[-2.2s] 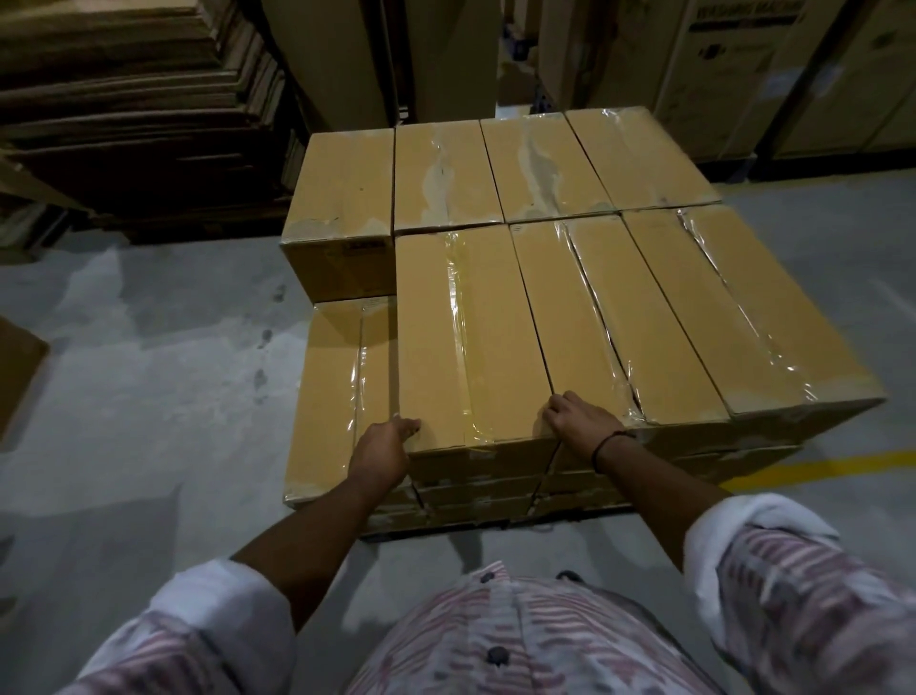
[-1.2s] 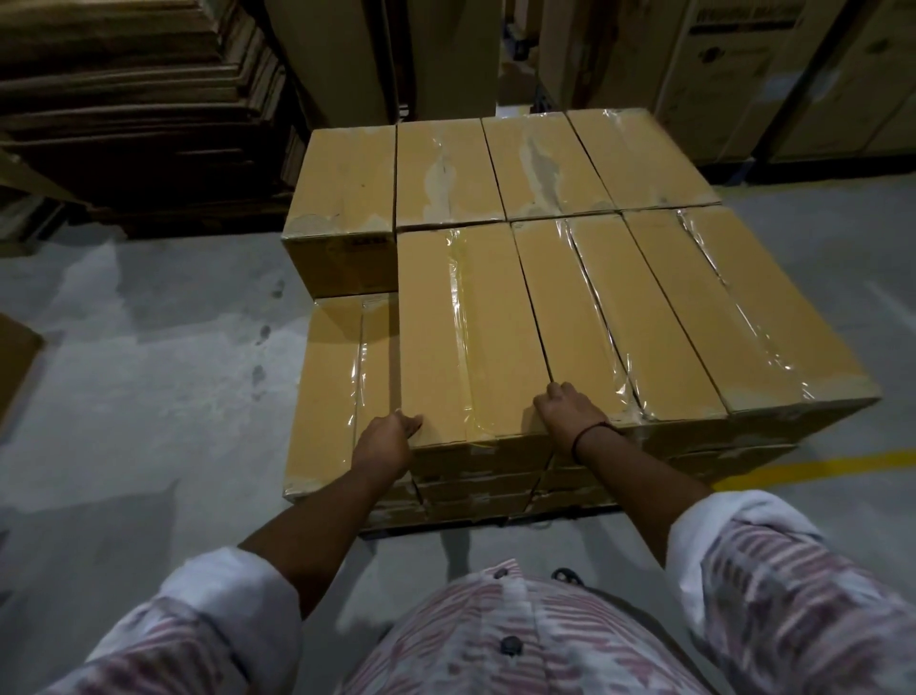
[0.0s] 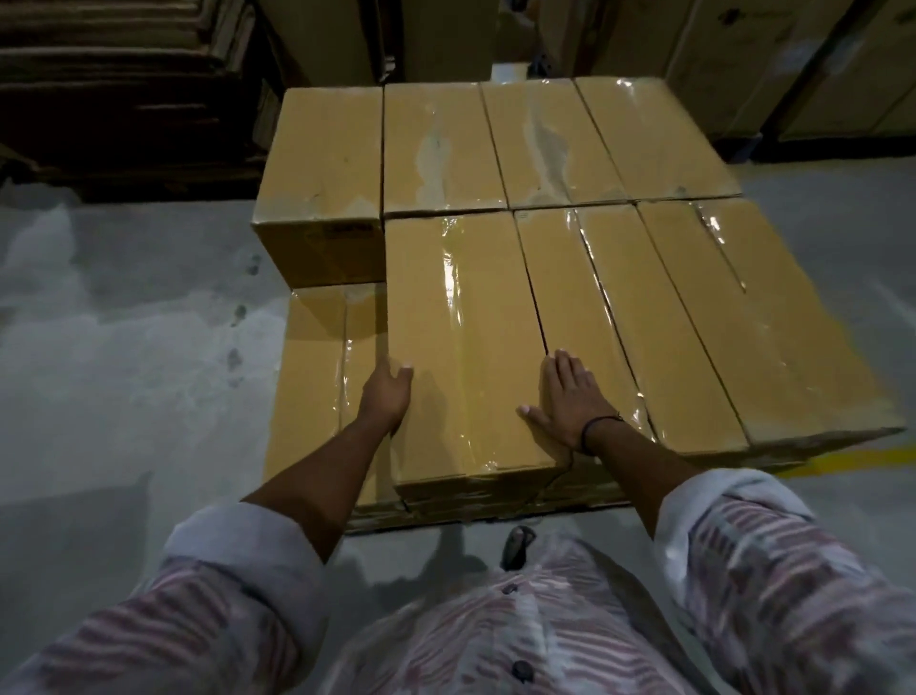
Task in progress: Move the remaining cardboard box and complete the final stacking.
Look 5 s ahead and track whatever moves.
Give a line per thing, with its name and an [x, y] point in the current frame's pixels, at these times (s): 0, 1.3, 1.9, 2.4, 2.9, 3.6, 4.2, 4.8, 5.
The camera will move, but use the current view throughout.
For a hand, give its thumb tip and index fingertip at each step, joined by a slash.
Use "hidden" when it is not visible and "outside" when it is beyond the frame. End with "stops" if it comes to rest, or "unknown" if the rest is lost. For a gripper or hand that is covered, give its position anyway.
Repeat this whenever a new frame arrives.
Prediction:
left hand: [408, 364]/[399, 359] [419, 301]/[392, 293] [421, 230]/[392, 202] [414, 220]/[395, 205] [411, 218]/[394, 204] [407, 223]/[395, 205] [397, 382]/[370, 358] outside outside
right hand: [523, 405]/[551, 354] [480, 272]/[508, 237] [471, 230]/[494, 197] [471, 227]/[493, 199] [471, 226]/[494, 200] [471, 229]/[493, 200] [403, 352]/[427, 308] [59, 422]/[106, 358] outside

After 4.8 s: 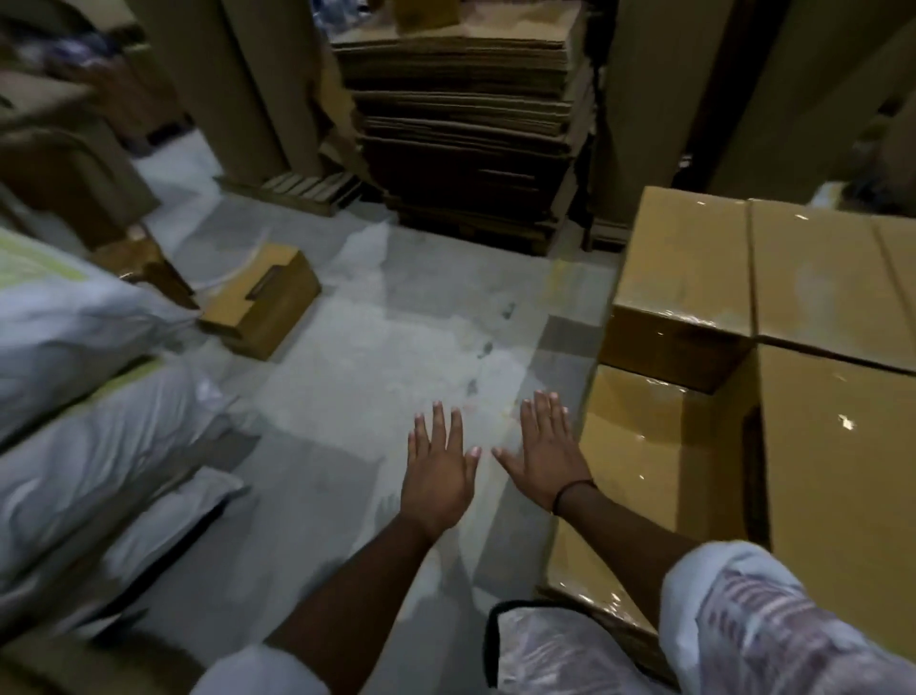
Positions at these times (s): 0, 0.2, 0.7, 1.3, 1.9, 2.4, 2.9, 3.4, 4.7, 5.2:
brown cardboard box with black Crompton label: [262, 298] [262, 298] [262, 298] [262, 298] [262, 298] [275, 311] [317, 344] [347, 354] [338, 252] [413, 256]
left hand: [475, 443]/[453, 412] [378, 418]/[356, 390] [247, 305]/[228, 299] [212, 247]/[206, 259] [178, 227]/[173, 241] [180, 206]/[176, 220] [217, 268]/[215, 277] [243, 277]/[247, 288] [231, 126]/[228, 135] [282, 125]/[284, 122]
right hand: [497, 444]/[529, 399] [413, 409]/[438, 367] [268, 288]/[283, 267] [233, 236]/[245, 225] [208, 210]/[222, 208] [209, 199]/[225, 202] [230, 262]/[245, 262] [259, 275]/[271, 269] [244, 132]/[268, 129] [300, 131]/[330, 124]

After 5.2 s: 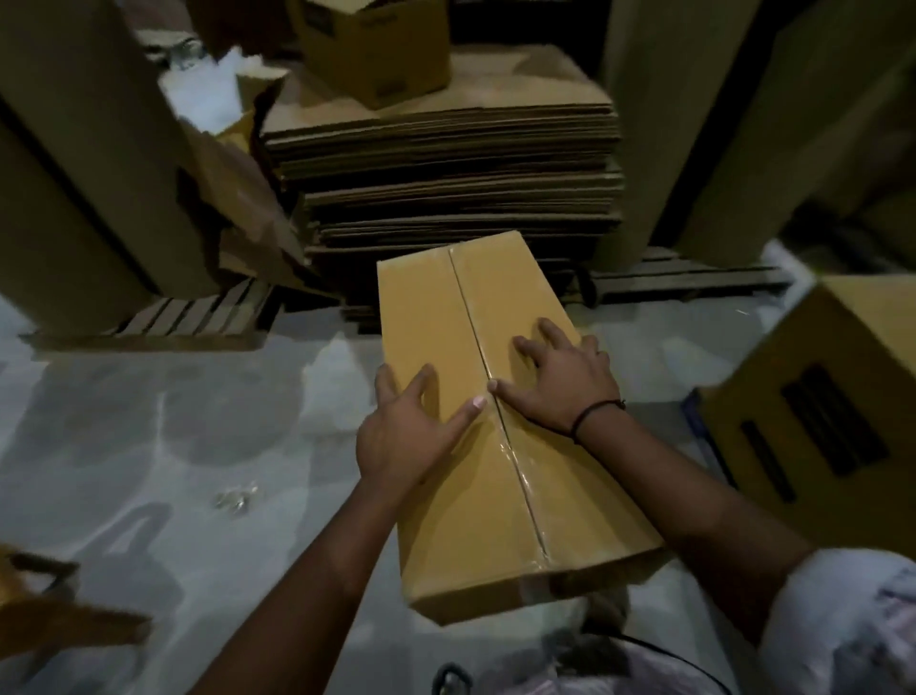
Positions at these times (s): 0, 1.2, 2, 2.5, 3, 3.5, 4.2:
brown cardboard box with black Crompton label: [501, 416] outside outside outside outside outside outside
left hand: [481, 397]/[427, 360] outside outside outside outside outside outside
right hand: [492, 383]/[518, 339] outside outside outside outside outside outside

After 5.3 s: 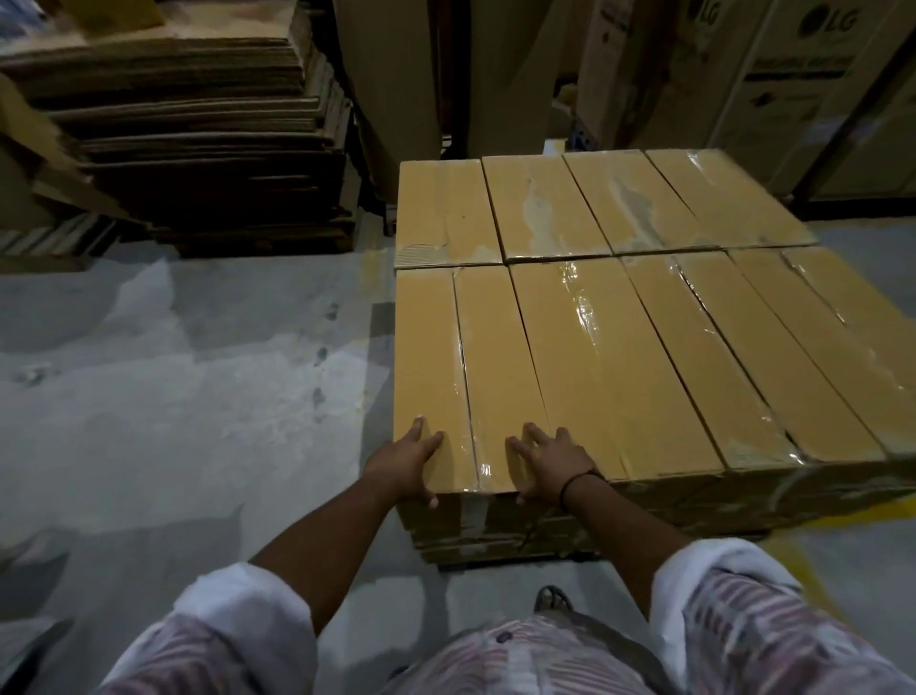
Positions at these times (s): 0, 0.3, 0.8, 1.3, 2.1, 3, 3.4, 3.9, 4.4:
left hand: [432, 505]/[437, 425] [433, 503]/[436, 423] [451, 497]/[439, 425] [464, 483]/[441, 424] [472, 435]/[428, 393] [455, 327]/[422, 289] [455, 313]/[416, 272] [453, 280]/[410, 249] [453, 281]/[411, 250]
right hand: [526, 500]/[512, 438] [521, 502]/[510, 436] [540, 496]/[531, 422] [524, 463]/[530, 417] [515, 410]/[533, 368] [480, 318]/[510, 292] [476, 290]/[501, 265] [477, 273]/[505, 251] [478, 273]/[504, 252]

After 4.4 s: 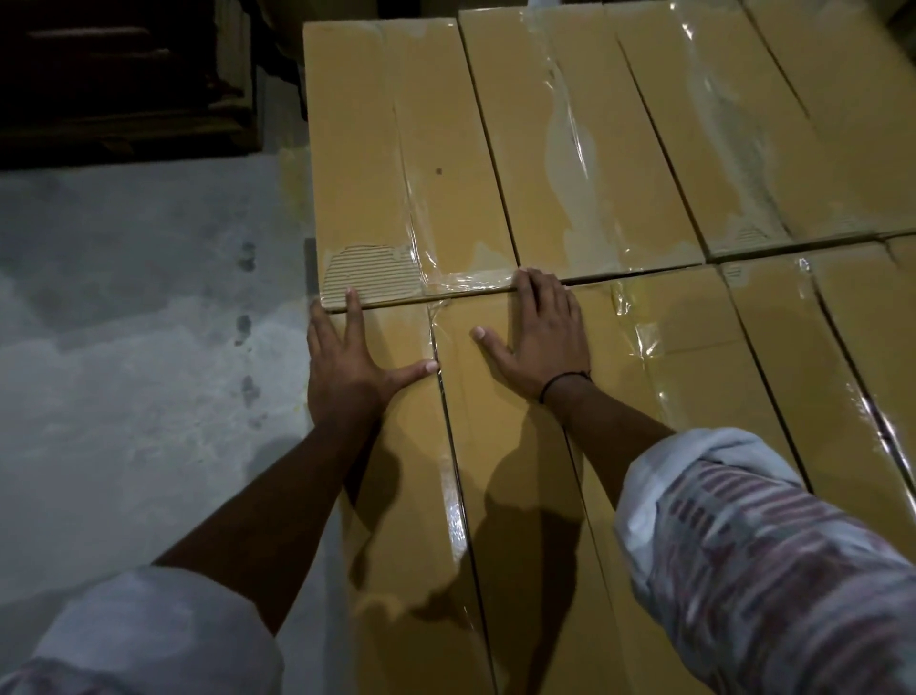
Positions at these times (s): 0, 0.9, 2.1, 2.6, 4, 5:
left hand: [439, 362]/[347, 287] [436, 360]/[347, 287] [587, 651]/[544, 557] outside/[657, 665] outside/[664, 676] outside
right hand: [482, 326]/[525, 272] [474, 318]/[520, 268] [562, 569]/[580, 498] outside/[713, 660] outside/[766, 674] outside/[876, 657]

